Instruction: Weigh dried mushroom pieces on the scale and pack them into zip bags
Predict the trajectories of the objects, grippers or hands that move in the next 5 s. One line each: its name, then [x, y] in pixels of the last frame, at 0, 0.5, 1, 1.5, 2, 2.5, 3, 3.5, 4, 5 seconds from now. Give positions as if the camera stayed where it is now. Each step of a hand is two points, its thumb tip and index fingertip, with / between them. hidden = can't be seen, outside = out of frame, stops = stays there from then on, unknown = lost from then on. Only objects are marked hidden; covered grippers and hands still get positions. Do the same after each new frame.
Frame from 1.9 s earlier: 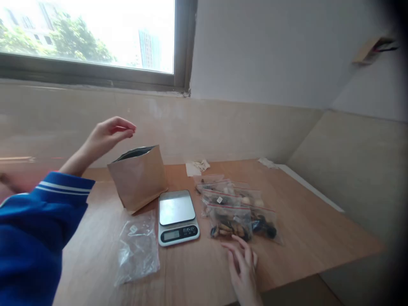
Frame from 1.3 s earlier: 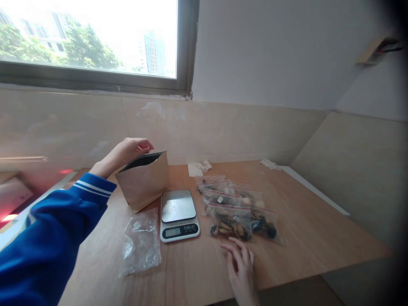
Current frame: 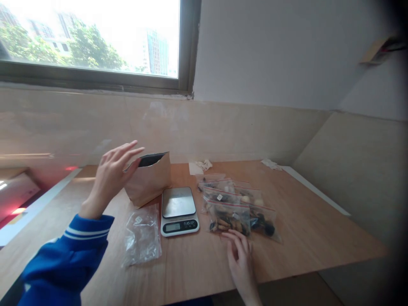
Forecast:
clear zip bag with red seal: [229, 221] [225, 222] [235, 241] [188, 250] [157, 257] [160, 241] [161, 227] [152, 216] [151, 219] [148, 215]
crumpled empty zip bag: [143, 235] [143, 235] [141, 236] [106, 253] [106, 253] [106, 253] [106, 253] [106, 253] [106, 253] hidden
tan dried mushroom pieces: hidden hidden hidden hidden hidden hidden [160, 227] [151, 212] [149, 215] [151, 202]
left hand: [139, 164]/[143, 151] [122, 184]/[123, 180] [147, 240]/[149, 222] [143, 249]/[154, 244] [149, 252]/[158, 246] [158, 234]/[160, 249] [125, 225]/[133, 248] [139, 211]/[152, 206] [140, 215]/[142, 205] [134, 215]/[147, 208]
right hand: [231, 242]/[224, 235] [230, 211]/[230, 210] [238, 229]/[241, 231] [197, 233]/[195, 231] [152, 257]/[156, 248] [156, 241]/[160, 252] [183, 214]/[184, 225] [167, 206]/[172, 205] [143, 217]/[138, 208] [155, 203]/[143, 203]

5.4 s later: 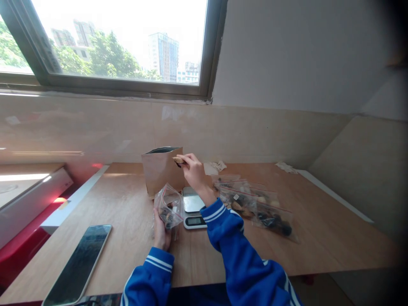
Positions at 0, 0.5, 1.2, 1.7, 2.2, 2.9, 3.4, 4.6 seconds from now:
tan dried mushroom pieces: [179, 161] [166, 148] [164, 158] hidden hidden hidden hidden hidden
brown dried mushroom pieces: hidden hidden hidden hidden hidden [172, 203] [175, 195] [165, 152]
left hand: [158, 209]/[168, 203] [157, 208]/[170, 202] [157, 208]/[167, 201] [159, 211]/[167, 200] [165, 209]/[168, 203] [168, 209]/[169, 205] [164, 209]/[166, 202] [163, 210]/[165, 201]
right hand: [183, 163]/[175, 156] [170, 150]/[164, 148] [170, 159]/[167, 158] [173, 161]/[169, 164] unknown

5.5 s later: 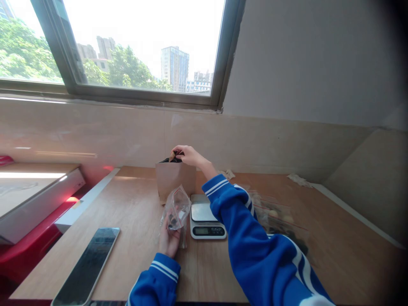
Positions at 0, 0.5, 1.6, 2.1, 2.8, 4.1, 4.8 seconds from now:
clear zip bag with red seal: [177, 209] [178, 210] [188, 205] [186, 202] [178, 206] [174, 210] [174, 211]
dark dried mushroom pieces: [173, 222] [175, 221] [183, 213] [183, 212] [183, 210] [170, 158] [169, 159]
left hand: [171, 215]/[173, 207] [170, 215]/[174, 207] [179, 215]/[181, 210] [180, 216]/[179, 211] [178, 217]/[176, 215] [167, 219]/[167, 218] [167, 219]/[166, 219]
right hand: [178, 158]/[171, 157] [171, 166]/[165, 168] [185, 207]/[182, 213] [183, 210]/[178, 209] [178, 217]/[177, 215] [168, 158]/[166, 154] [168, 159]/[169, 160]

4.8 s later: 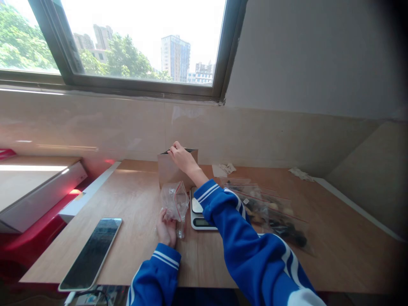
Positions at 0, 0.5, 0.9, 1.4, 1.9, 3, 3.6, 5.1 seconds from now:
clear zip bag with red seal: [175, 203] [181, 203] [191, 212] [184, 212] [183, 220] [177, 218] [162, 217] [162, 217]
clear zip bag with red seal and white label: [254, 209] [254, 209] [254, 209] [254, 209] [254, 209] [249, 208] [274, 237] [184, 221]
left hand: [168, 210]/[167, 211] [174, 211]/[172, 211] [176, 216]/[178, 219] [177, 199]/[171, 201] [174, 203]/[168, 203] [172, 207]/[165, 191] [190, 226]/[188, 208] [192, 216]/[192, 229]
right hand: [168, 151]/[169, 153] [191, 187]/[191, 192] [206, 184]/[202, 194] [204, 187]/[203, 184] [198, 231]/[198, 231] [252, 200]/[250, 201] [280, 223]/[278, 223] [189, 219]/[190, 220]

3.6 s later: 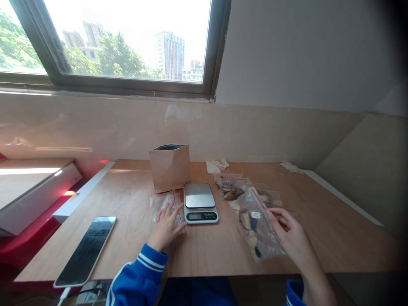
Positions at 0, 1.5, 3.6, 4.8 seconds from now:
clear zip bag with red seal and white label: [258, 227] [171, 215] hidden [168, 202]
dark-capped dried mushroom pieces: hidden hidden [174, 200] [175, 155]
left hand: [182, 221]/[181, 205] [182, 211]/[182, 223] unknown
right hand: [265, 214]/[264, 214] [180, 214]/[181, 216] [169, 203]/[168, 193] [173, 151]/[173, 146]

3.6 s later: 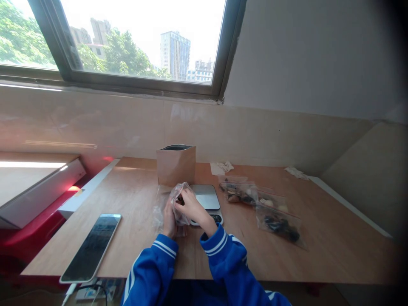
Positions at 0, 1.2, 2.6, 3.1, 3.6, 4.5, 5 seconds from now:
clear zip bag with red seal and white label: hidden [175, 201] hidden [178, 202] [181, 197] [179, 194] [185, 192]
dark-capped dried mushroom pieces: [180, 200] [184, 155] [182, 152] hidden hidden hidden hidden
brown and tan dried mushroom pieces: hidden [172, 203] hidden [176, 203] [179, 202] [183, 195] [190, 190]
right hand: [176, 203]/[174, 193] [183, 151]/[182, 146] [181, 150]/[176, 148] [187, 175]/[179, 178] [187, 195]/[181, 198] [180, 198]/[179, 190] [184, 194]/[185, 189]

